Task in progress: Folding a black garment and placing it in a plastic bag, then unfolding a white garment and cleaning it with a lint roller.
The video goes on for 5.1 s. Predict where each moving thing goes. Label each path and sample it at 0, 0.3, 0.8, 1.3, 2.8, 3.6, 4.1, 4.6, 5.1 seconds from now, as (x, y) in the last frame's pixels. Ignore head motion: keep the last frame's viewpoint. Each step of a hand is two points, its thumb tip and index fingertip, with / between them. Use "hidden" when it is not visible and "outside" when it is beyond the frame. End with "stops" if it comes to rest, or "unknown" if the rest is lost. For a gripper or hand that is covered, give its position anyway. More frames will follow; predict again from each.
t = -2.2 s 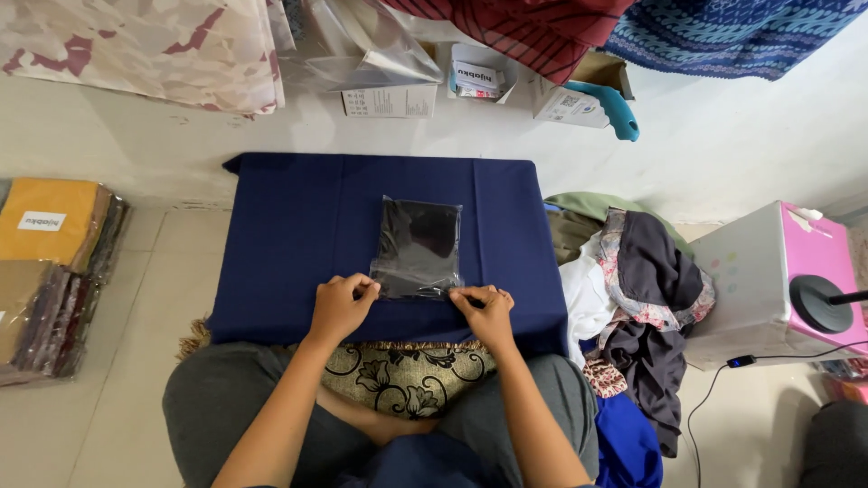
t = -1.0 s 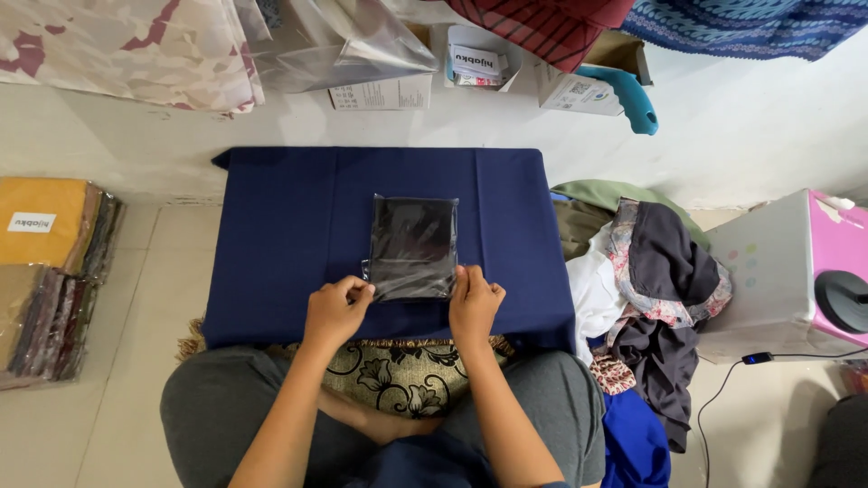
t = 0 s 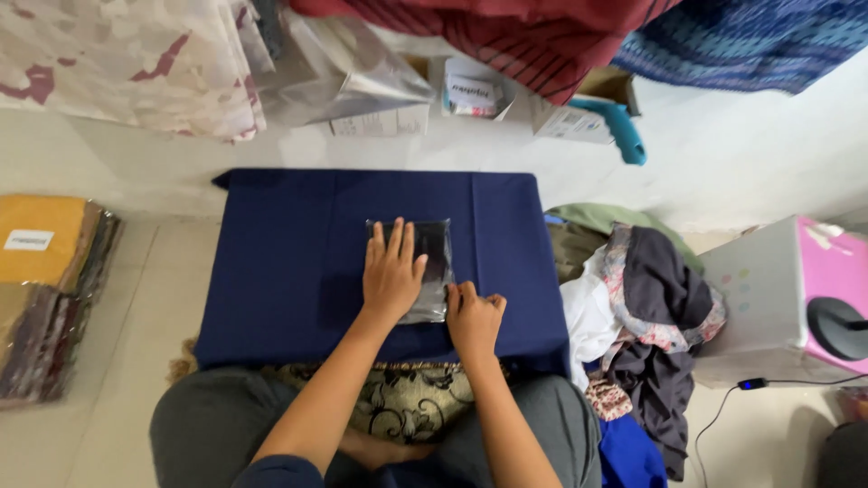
black garment in clear plastic bag: (410, 268) (408, 268) (408, 267) (407, 267) (406, 258) (409, 288) stops
left hand: (423, 257)/(409, 225) (419, 264)/(408, 229) (414, 265)/(412, 228) (411, 267)/(410, 231) (393, 293)/(395, 285) (390, 245)/(374, 227) (408, 268)/(403, 238) stops
right hand: (452, 287)/(459, 299) (405, 251)/(415, 226) (406, 255)/(416, 229) (406, 258)/(414, 232) (435, 297)/(426, 281) (435, 247)/(443, 227) (412, 265)/(418, 234) stops

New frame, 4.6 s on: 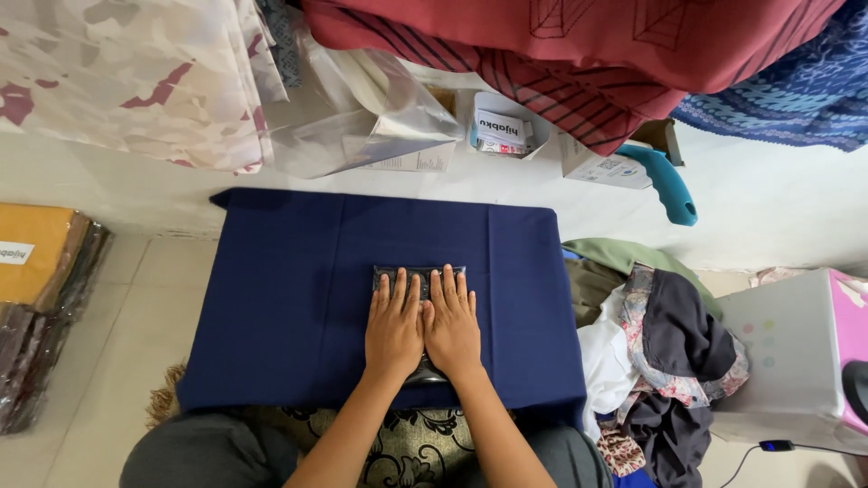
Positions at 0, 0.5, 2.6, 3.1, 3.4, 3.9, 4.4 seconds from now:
black garment in clear plastic bag: (420, 323) (419, 321) (133, 288) (129, 286) (137, 270) stops
left hand: (421, 308)/(418, 277) (418, 305)/(413, 274) (111, 295)/(119, 312) (117, 313)/(107, 336) (112, 313)/(109, 330) (257, 278)/(255, 264) (495, 328)/(494, 308)

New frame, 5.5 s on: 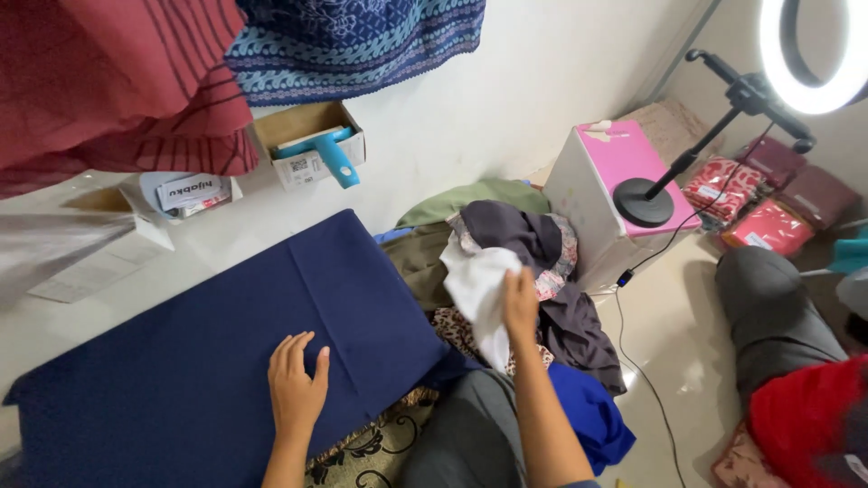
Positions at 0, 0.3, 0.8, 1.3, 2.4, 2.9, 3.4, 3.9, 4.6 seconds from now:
white garment: (481, 291) (543, 274) (388, 334) (160, 366) outside (316, 451) (347, 455) (291, 481) outside
dark grey garment with floral trim: (532, 264) (543, 206) (577, 316) stops
left hand: (323, 351)/(311, 335) (377, 358)/(368, 337) (408, 362)/(363, 293) (278, 365)/(241, 319) (184, 427)/(153, 426) (211, 469)/(189, 444) outside/(324, 473) outside outside
right hand: (511, 273)/(512, 284) (594, 238)/(582, 225) (459, 341)/(468, 274) (489, 268)/(494, 270) (265, 440)/(248, 446) (403, 259)/(398, 246) (404, 288)/(398, 282) (466, 268)/(461, 274) (477, 283)/(471, 299)

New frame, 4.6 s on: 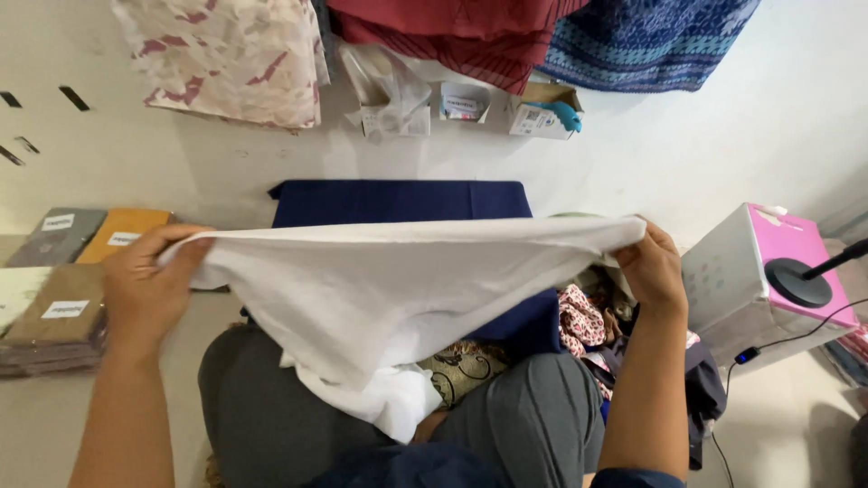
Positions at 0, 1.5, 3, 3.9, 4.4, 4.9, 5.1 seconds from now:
white garment: (387, 301) (388, 276) (370, 283) (380, 302) (393, 314) (386, 310) (390, 317)
left hand: (205, 239)/(207, 231) (271, 206)/(268, 208) (432, 283)/(431, 285) (375, 289)/(381, 274) (276, 283)/(284, 270) (161, 304)/(170, 286) (190, 303)/(192, 299)
right hand: (629, 226)/(620, 234) (510, 237)/(513, 244) (445, 295)/(443, 286) (489, 276)/(486, 291) (566, 285)/(558, 276) (603, 288)/(598, 281) (609, 289)/(603, 281)

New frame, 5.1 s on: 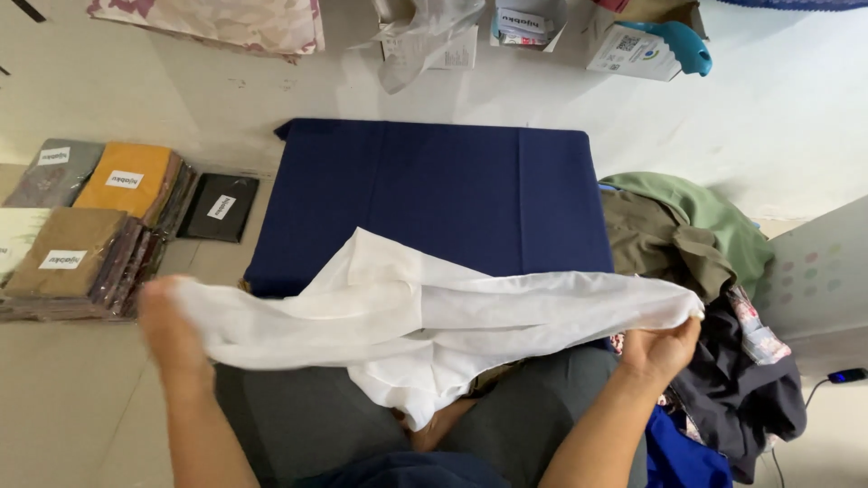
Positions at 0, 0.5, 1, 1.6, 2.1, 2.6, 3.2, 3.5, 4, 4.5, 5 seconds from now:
white garment: (407, 319) (405, 338) (401, 348) (427, 295) (417, 303) (403, 313) (417, 344) (412, 352) (417, 354) (416, 354) (411, 362)
left hand: (167, 291)/(175, 281) (386, 368)/(377, 344) (316, 336)/(328, 318) (159, 195)/(179, 155) (174, 247)/(191, 203) (137, 194)/(142, 182) (426, 274)/(436, 256) (432, 300)/(437, 270) (449, 286)/(456, 269) (460, 303)/(455, 295) (449, 325)/(449, 311)
right hand: (693, 299)/(686, 287) (484, 333)/(483, 302) (481, 324)/(479, 302) (693, 307)/(676, 265) (638, 313)/(637, 277) outside (479, 251)/(469, 265) (477, 307)/(475, 302) (475, 295)/(474, 288) (475, 283)/(468, 278) (441, 318)/(445, 313)

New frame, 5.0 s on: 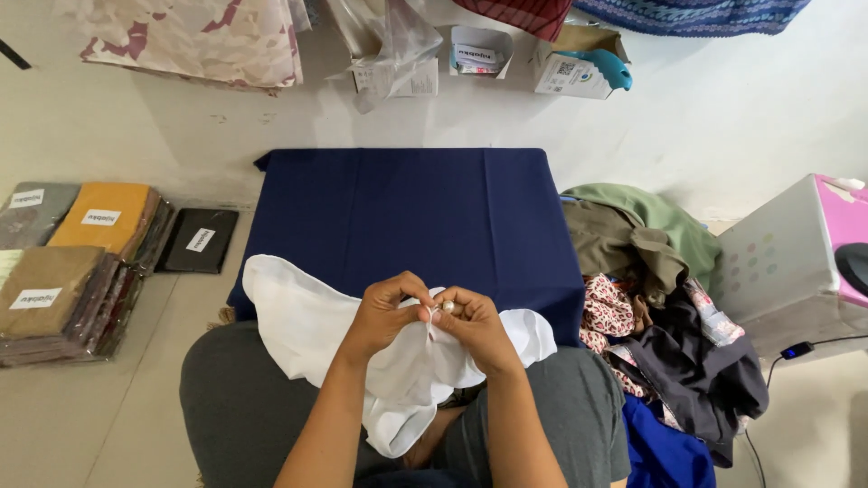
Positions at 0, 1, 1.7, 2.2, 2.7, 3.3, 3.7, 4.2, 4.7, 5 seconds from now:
white garment: (400, 355) (395, 320) (362, 295) (362, 302) (393, 333) (383, 305) (381, 301) (376, 314) (391, 216) (407, 204)
left hand: (434, 316)/(433, 305) (394, 200)/(388, 203) (150, 116)/(150, 130) (110, 105)/(114, 123) (91, 123)/(93, 133) (113, 143)/(112, 153) (74, 161)/(70, 159) (135, 246)/(144, 245) (190, 131)/(187, 131) (274, 112)/(264, 119)
right hand: (426, 313)/(429, 308) (419, 322)/(426, 283) (535, 286)/(527, 275) (555, 312)/(555, 287) (741, 408)/(719, 392) (620, 252)/(626, 255) (674, 226)/(695, 202) (640, 266)/(638, 266) (624, 137)/(625, 135) (557, 122)/(558, 122)

